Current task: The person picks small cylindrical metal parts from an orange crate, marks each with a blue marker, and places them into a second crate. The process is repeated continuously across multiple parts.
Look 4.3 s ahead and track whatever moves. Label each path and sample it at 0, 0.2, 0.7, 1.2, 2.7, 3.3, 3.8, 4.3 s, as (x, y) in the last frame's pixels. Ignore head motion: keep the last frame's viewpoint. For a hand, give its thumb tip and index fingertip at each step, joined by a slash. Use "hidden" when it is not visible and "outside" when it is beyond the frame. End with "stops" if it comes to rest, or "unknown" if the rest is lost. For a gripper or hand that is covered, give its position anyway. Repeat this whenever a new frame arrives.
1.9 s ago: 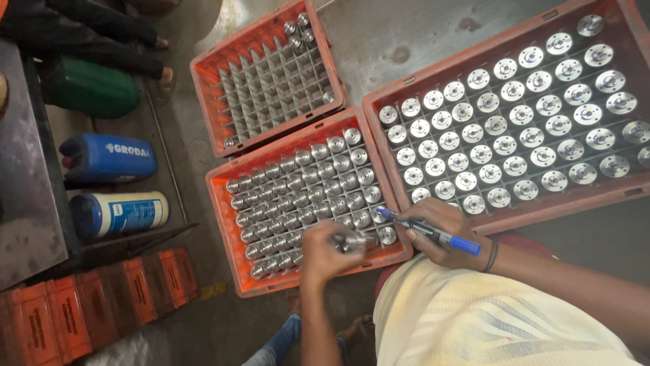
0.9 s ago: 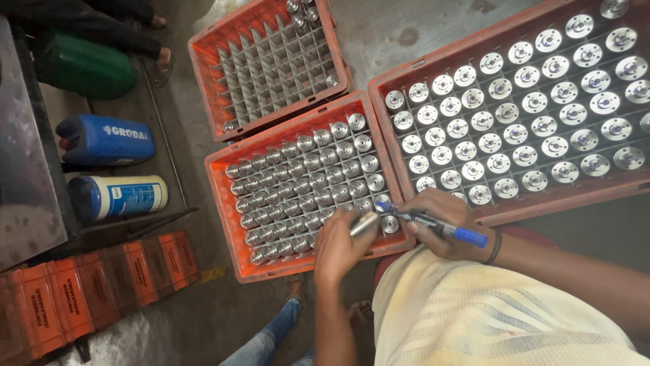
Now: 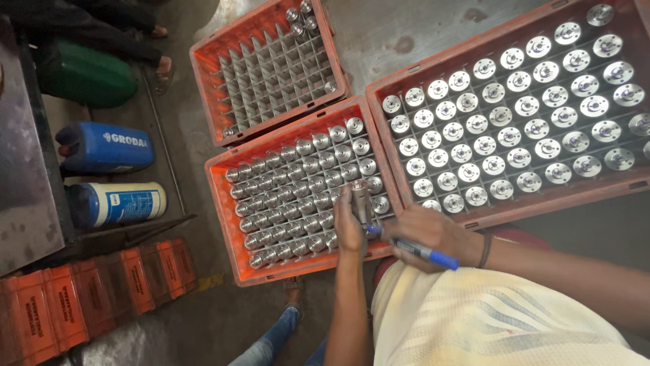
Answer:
blue marker pen: (414, 248) (417, 242) (444, 224) (489, 215) (505, 245) (523, 215) (539, 203) (525, 222)
cylindrical metal part: (363, 202) (362, 211) (376, 233) (392, 222) hidden hidden hidden hidden
cylindrical metal part: hidden hidden hidden hidden (416, 208) (389, 192) hidden hidden
cylindrical metal part: hidden hidden hidden hidden hidden hidden (411, 186) (432, 185)
left hand: (345, 189)/(365, 183) (352, 193)/(357, 188) (372, 229)/(377, 220) (404, 218)/(400, 212) (404, 190)/(411, 182) (403, 186)/(386, 183) (423, 182)/(402, 172) (410, 168)/(423, 162)
right hand: (395, 244)/(387, 235) (400, 243)/(393, 233) (422, 221)/(417, 207) (468, 209)/(462, 196) (483, 247)/(475, 234) (499, 215)/(492, 201) (512, 201)/(504, 188) (495, 223)/(491, 210)

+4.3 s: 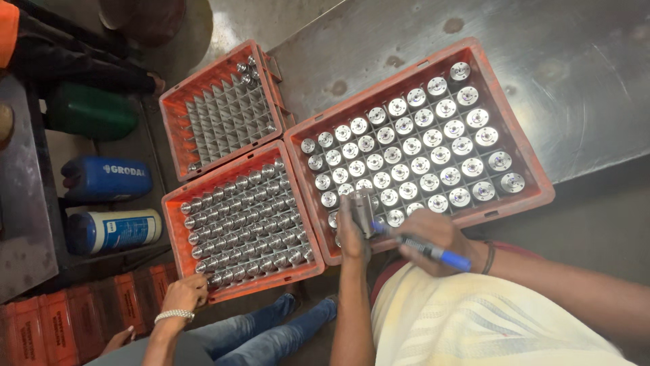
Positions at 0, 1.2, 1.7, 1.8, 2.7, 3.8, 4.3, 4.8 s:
blue marker pen: (422, 246) (421, 247) (434, 238) (427, 252) (446, 241) (465, 221) (448, 242) (458, 234)
cylindrical metal part: hidden (363, 201) (374, 213) (372, 213) hidden hidden hidden hidden
left hand: (342, 197)/(357, 190) (345, 189)/(363, 181) (372, 197)/(367, 185) (364, 198)/(366, 185) (342, 192)/(355, 182) (404, 203)/(388, 193) (374, 178)/(393, 171) (387, 189)/(394, 182)
right hand: (400, 247)/(393, 235) (404, 245)/(398, 234) (413, 237)/(409, 225) (410, 252)/(402, 239) (425, 238)/(422, 225) (444, 217)/(438, 203) (430, 239)/(426, 227) (438, 231)/(435, 218)

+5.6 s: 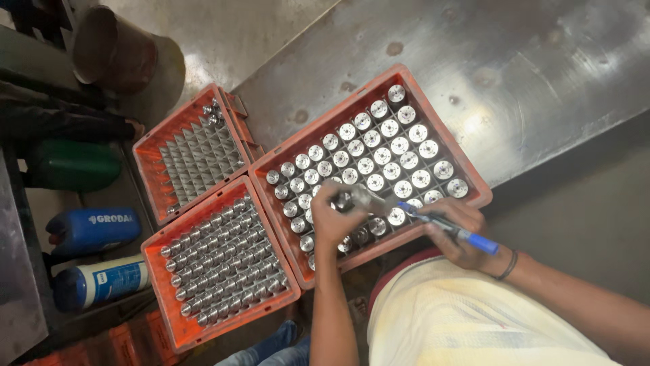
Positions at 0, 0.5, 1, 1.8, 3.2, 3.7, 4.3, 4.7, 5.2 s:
blue marker pen: (448, 227) (431, 236) (445, 229) (432, 242) (438, 236) (423, 243) (435, 235) (430, 238) (412, 249)
cylindrical metal part: hidden hidden hidden hidden (360, 219) (370, 218) (343, 227) hidden hidden
cylindrical metal part: hidden hidden hidden hidden hidden hidden hidden (346, 232) (358, 226)
left hand: (373, 200)/(364, 185) (361, 190)/(371, 189) (388, 209)/(374, 195) (357, 187)/(371, 181) (356, 220)/(357, 202) (358, 199)/(366, 196) (351, 221)/(351, 219) (345, 232)/(345, 216) (348, 209)/(352, 203)
right hand: (426, 223)/(421, 211) (410, 235)/(406, 223) (427, 226)/(421, 213) (413, 240)/(409, 230) (416, 234)/(411, 224) (407, 245)/(400, 233) (416, 236)/(411, 223) (407, 238)/(402, 228) (396, 253)/(387, 242)

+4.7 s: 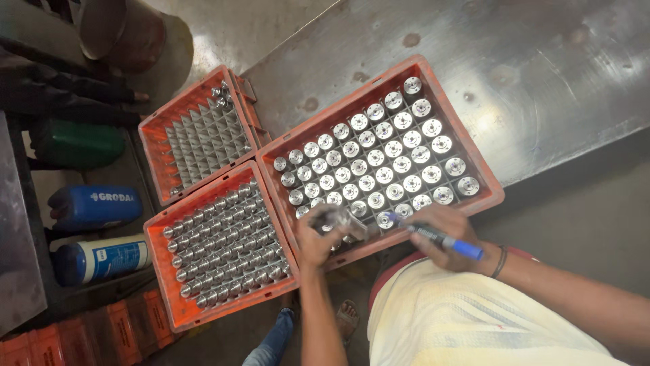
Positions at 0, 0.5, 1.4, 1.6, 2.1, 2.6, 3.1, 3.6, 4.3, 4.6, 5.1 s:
blue marker pen: (436, 235) (416, 245) (420, 234) (409, 256) (404, 260) (408, 240) (401, 252) (391, 264) (395, 246) (398, 243) (388, 268)
cylindrical metal part: hidden hidden (348, 234) (336, 227) (354, 229) (323, 238) hidden hidden hidden hidden hidden
cylindrical metal part: hidden hidden hidden hidden hidden hidden (319, 238) (343, 235) (319, 248) hidden hidden
cylindrical metal part: hidden hidden hidden hidden hidden hidden hidden hidden hidden (315, 249) (338, 237)
left hand: (349, 224)/(349, 208) (353, 201)/(357, 195) (355, 239)/(340, 234) (324, 220)/(335, 211) (346, 210)/(350, 204) (323, 232)/(326, 226) (306, 234)/(313, 222) (331, 218)/(335, 209) (324, 247)/(315, 244) (321, 259)/(306, 244) (315, 230)/(335, 219)
right hand: (412, 233)/(408, 223) (399, 248)/(391, 236) (400, 235)/(396, 224) (393, 256)/(386, 244) (389, 263)/(381, 251) (391, 242)/(384, 231) (385, 254)/(377, 243) (377, 266)/(368, 256) (377, 250)/(371, 238) (382, 246)/(375, 236) (373, 270)/(364, 262)

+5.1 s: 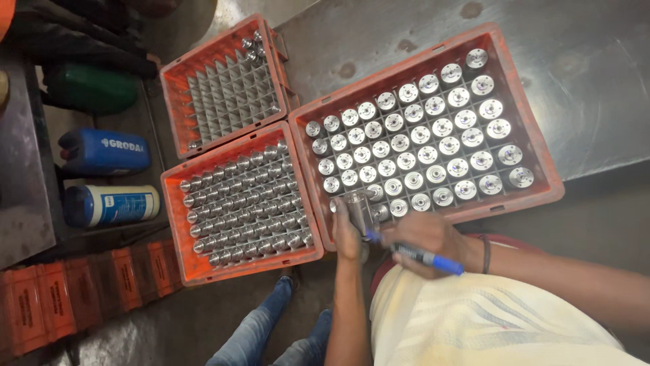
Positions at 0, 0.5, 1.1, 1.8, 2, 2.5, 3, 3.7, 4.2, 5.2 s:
blue marker pen: (414, 252) (414, 253) (427, 225) (412, 249) (413, 245) (420, 227) (422, 234) (422, 235) (429, 220) (422, 237)
cylindrical metal part: hidden hidden hidden (363, 202) (364, 207) (329, 191) hidden hidden hidden hidden
cylindrical metal part: hidden hidden hidden hidden hidden hidden (330, 184) (367, 200) hidden hidden
cylindrical metal part: hidden hidden hidden hidden hidden hidden hidden hidden (359, 185) (371, 194)
left hand: (336, 204)/(357, 195) (341, 203)/(356, 196) (344, 198)/(320, 181) (342, 188)/(356, 179) (355, 189)/(357, 184) (336, 193)/(322, 183) (319, 189)/(324, 173) (356, 185)/(364, 180) (374, 185)/(353, 172) (363, 178)/(370, 174)
right hand: (398, 253)/(390, 243) (398, 256)/(390, 245) (408, 226)/(402, 215) (396, 250)/(388, 239) (398, 246)/(391, 235) (403, 227)/(397, 216) (404, 231)/(398, 220) (402, 235)/(397, 223) (411, 219)/(407, 208) (407, 236)/(401, 224)

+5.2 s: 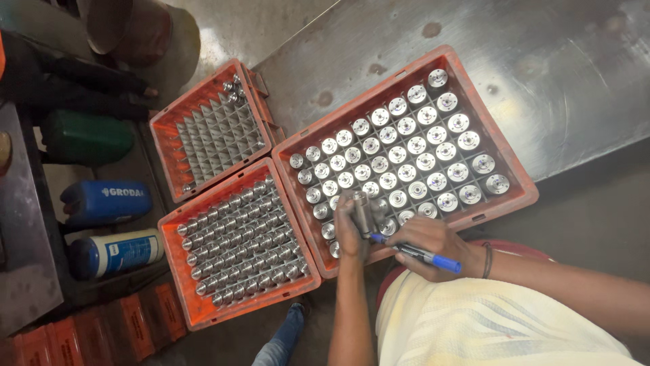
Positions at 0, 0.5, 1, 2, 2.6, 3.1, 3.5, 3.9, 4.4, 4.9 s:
blue marker pen: (415, 252) (432, 229) (424, 251) (447, 222) (446, 234) (454, 226) (462, 220) (475, 215) (455, 241) (466, 225)
cylindrical metal part: hidden hidden hidden (379, 182) (385, 200) (377, 188) (374, 184) hidden hidden hidden
cylindrical metal part: hidden hidden hidden hidden hidden hidden hidden (388, 174) (401, 191) (394, 178)
left hand: (353, 199)/(360, 194) (379, 192)/(358, 186) (356, 189)/(372, 186) (389, 187)/(371, 177) (370, 185)/(384, 182) (385, 188)/(369, 176) (389, 180)/(379, 177) (398, 175)/(380, 165) (382, 174)/(403, 175) (405, 177)/(393, 172)
right hand: (401, 253)/(394, 242) (413, 229)/(408, 217) (408, 249)/(401, 237) (428, 220)/(424, 207) (426, 233)/(422, 219) (435, 226)/(429, 213) (441, 219)/(437, 206) (453, 211)/(447, 199) (436, 239)/(432, 225) (444, 222)/(441, 209)

